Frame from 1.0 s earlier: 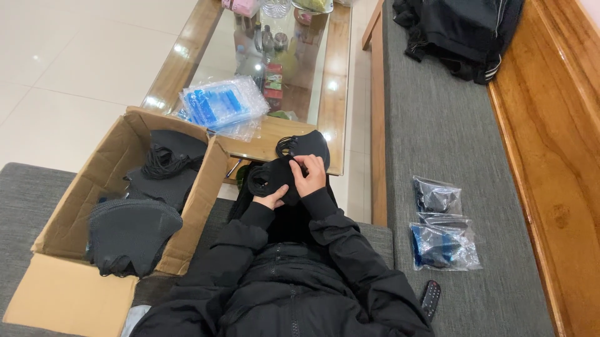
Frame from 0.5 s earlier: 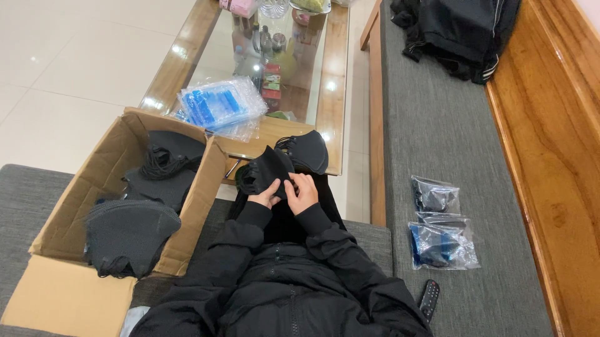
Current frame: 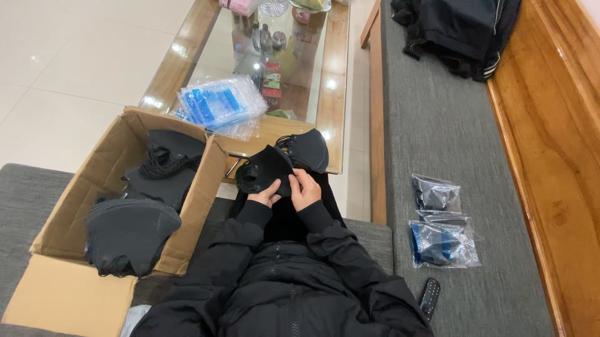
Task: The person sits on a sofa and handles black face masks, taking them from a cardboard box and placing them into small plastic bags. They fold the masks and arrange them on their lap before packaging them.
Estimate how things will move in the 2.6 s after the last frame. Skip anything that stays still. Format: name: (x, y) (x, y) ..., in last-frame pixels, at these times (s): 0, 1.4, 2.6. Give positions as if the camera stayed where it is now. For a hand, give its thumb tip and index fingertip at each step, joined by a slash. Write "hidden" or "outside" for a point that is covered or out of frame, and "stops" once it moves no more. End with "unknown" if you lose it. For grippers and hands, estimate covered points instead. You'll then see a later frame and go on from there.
black face mask: (275, 167) (304, 145) (307, 145)
right hand: (291, 175)/(290, 171) (317, 157)/(322, 146) (289, 170)/(298, 152)

